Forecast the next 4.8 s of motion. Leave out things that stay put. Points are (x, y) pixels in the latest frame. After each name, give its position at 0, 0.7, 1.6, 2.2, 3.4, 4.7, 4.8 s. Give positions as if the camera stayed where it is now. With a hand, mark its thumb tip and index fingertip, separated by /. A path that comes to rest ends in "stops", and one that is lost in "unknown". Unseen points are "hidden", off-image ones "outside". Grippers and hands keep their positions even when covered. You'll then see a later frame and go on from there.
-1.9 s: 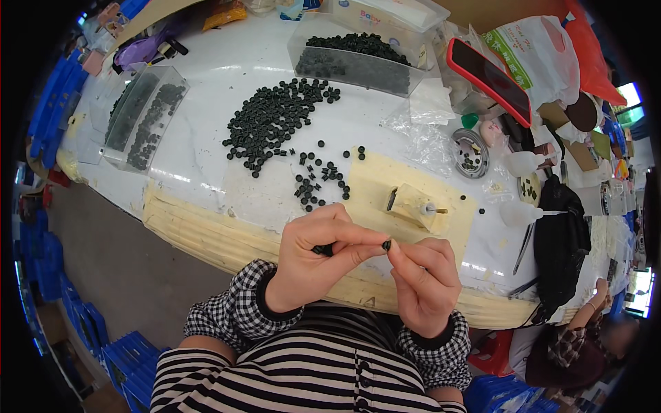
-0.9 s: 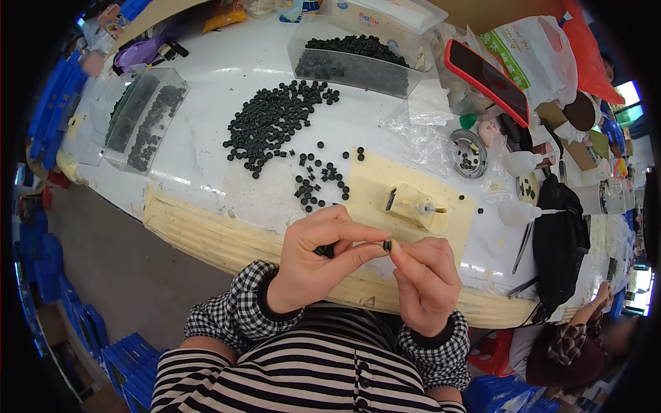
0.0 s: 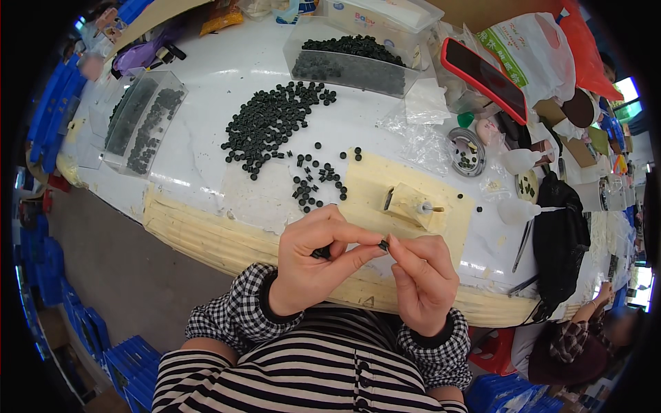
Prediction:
handful of small black round parts: hidden (323, 253) (323, 252) (272, 225) (355, 264) (316, 263) (306, 258)
small black round part: (383, 245) (384, 237) (384, 238) hidden hidden (342, 233) (332, 225)
right hand: (387, 264)/(388, 240) (386, 264)/(387, 240) (386, 264)/(386, 240) (416, 312)/(368, 318) (386, 275)/(392, 264) outside outside

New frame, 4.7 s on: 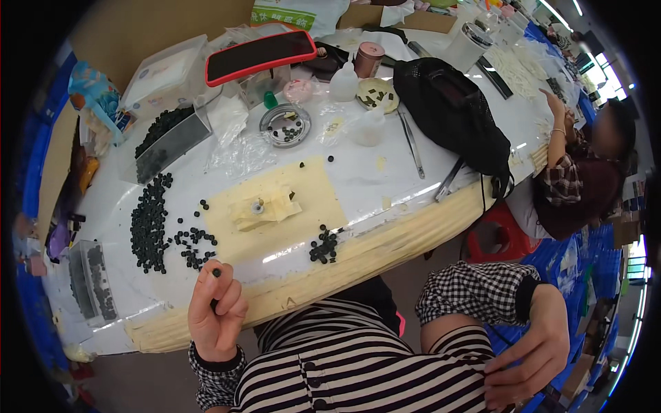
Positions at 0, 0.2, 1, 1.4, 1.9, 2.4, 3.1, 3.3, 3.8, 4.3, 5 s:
handful of small black round parts: (214, 305) (205, 306) (205, 300) (202, 300) (195, 300) (196, 303) (195, 302) (197, 299) (196, 304) (207, 294) (231, 305)
small black round part: (216, 273) (205, 272) (210, 262) (205, 267) (198, 268) (201, 270) (198, 271) (199, 269) (195, 275) hidden hidden
flat black rectangular device: (451, 89) (451, 89) (451, 89) (451, 89) (419, 65) (404, 45) (408, 53) stops
left hand: (210, 276)/(215, 267) (200, 277)/(205, 269) (202, 270)/(207, 258) (201, 270)/(205, 261) (194, 273)/(198, 264) (196, 276)/(198, 265) (191, 276)/(195, 267) (192, 274)/(196, 264) (189, 278)/(193, 271) (192, 276)/(200, 273) (202, 268)/(214, 301)
right hand: (519, 392)/(498, 402) outside (508, 341)/(483, 342) (445, 124)/(461, 115) (437, 100)/(444, 99) (434, 56)/(442, 57) (479, 106)/(493, 85) (502, 136)/(515, 126) (535, 139)/(534, 147) (508, 169)/(510, 160) (418, 275)/(423, 292)

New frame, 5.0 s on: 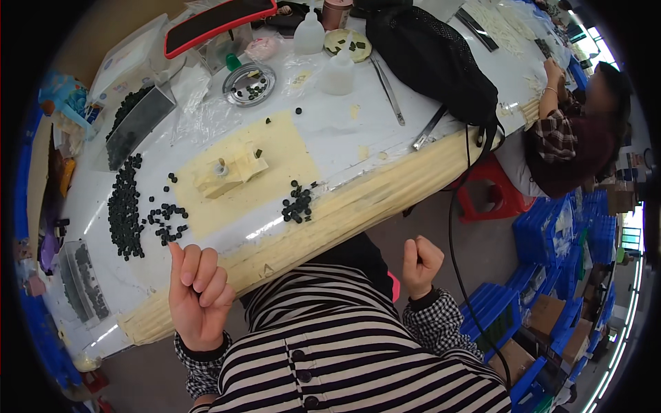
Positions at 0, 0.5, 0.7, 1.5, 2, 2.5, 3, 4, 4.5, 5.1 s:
handful of small black round parts: (203, 278) (222, 285) (245, 292) hidden hidden hidden hidden hidden hidden hidden
black mesh drawstring bag: (434, 62) (434, 62) (434, 62) (414, 43) (427, 51) (433, 53) (426, 48) (430, 55) (425, 66) (433, 79)
black cable: (451, 222) (451, 222) (451, 222) (445, 240) (435, 243) (434, 249) (416, 250) (419, 249) (420, 251) (419, 259)
left hand: (174, 243)/(187, 277) (204, 245)/(234, 260) (241, 241)/(276, 234) (485, 110)/(478, 104) (487, 114)/(485, 110) (487, 131)/(485, 126) (482, 109)/(482, 106) (488, 124)/(486, 121) (494, 133)/(493, 129) (488, 166)/(484, 156)
right hand: (409, 233)/(415, 252) (506, 178)/(505, 171) (508, 132)/(504, 126) (488, 116)/(485, 110) (496, 135)/(494, 125) (478, 125)/(483, 117) (510, 193)/(493, 196) (476, 152)/(481, 162) (497, 175)/(496, 195) (487, 206)/(488, 212)

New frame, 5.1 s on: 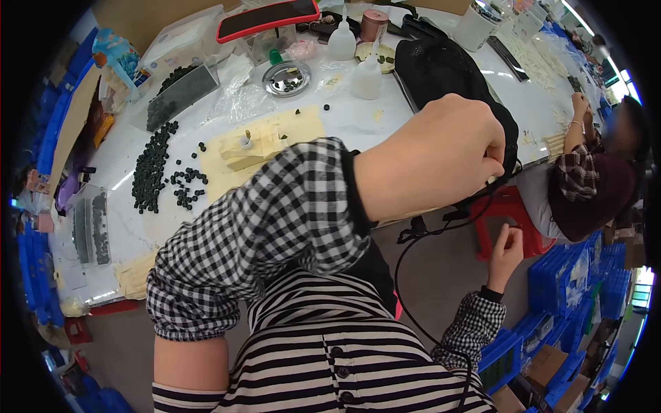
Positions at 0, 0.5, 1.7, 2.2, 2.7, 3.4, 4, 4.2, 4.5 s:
handful of small black round parts: hidden (273, 262) (150, 312) (175, 242) (178, 250) (223, 249) (243, 233) (251, 229) (260, 234)
left hand: (494, 170)/(492, 161) (339, 301)/(347, 281) (183, 334)/(187, 315) (198, 242)/(216, 246) (192, 244)/(214, 250) (221, 221)/(237, 205) (232, 208)/(264, 187) (243, 209)/(273, 185) (253, 211)/(283, 192)
right hand: (501, 233)/(502, 240) (471, 354)/(428, 358) unknown

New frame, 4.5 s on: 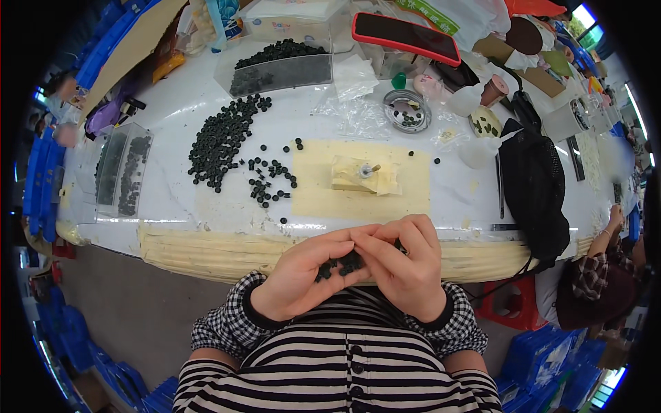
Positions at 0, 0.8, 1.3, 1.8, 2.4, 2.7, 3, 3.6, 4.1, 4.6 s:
handful of small black round parts: (342, 264) (326, 243) (284, 247) (275, 220) (312, 245) (314, 235) (316, 224) stops
small black round part: hidden (349, 218) (298, 223) (290, 196) (322, 210) (338, 216) (355, 223) (352, 216) (352, 219) (361, 220)
left hand: (345, 241)/(375, 229) (333, 215)/(353, 216) (282, 218)/(301, 221) (276, 193)/(292, 193) (325, 212)/(344, 227) (351, 227)/(371, 238) (344, 220)/(360, 224) (343, 220)/(355, 211) (342, 216)/(354, 217) (345, 214)/(361, 215)
right hand: (369, 250)/(362, 233) (378, 226)/(378, 215) (384, 275)/(381, 263) (360, 274)/(354, 263) (412, 305)/(412, 299) (361, 245)/(370, 223) (357, 235)/(356, 210) (363, 222)/(358, 202) (362, 224)/(357, 206) (360, 227)/(368, 208)

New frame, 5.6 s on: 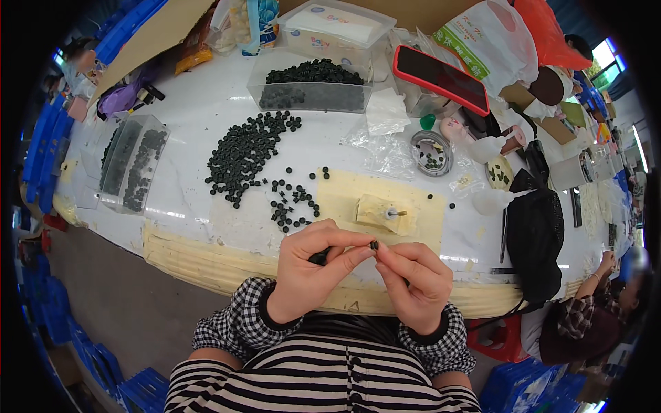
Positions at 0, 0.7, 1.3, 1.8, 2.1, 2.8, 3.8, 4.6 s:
handful of small black round parts: (319, 257) (319, 258) (327, 244) (328, 247) (329, 248) (310, 250) stops
small black round part: (374, 245) (375, 245) (363, 238) (365, 242) (366, 241) (359, 233) (365, 238) (366, 237)
thin glue applicator stick: (401, 214) (401, 214) (400, 212) (393, 238) (390, 237) (398, 212) stops
left hand: (365, 255)/(369, 239) (364, 253)/(371, 237) (353, 240)/(367, 234) (354, 244)/(369, 237) (355, 244)/(370, 236) (353, 241)/(356, 225) (356, 246)/(362, 227) (356, 245)/(362, 228)
right hand: (378, 264)/(379, 244) (380, 264)/(378, 244) (405, 224)/(411, 207) (411, 234)/(406, 225) (404, 234)/(401, 227) (403, 215)/(410, 207) (372, 261)/(369, 234) (373, 262)/(370, 236)

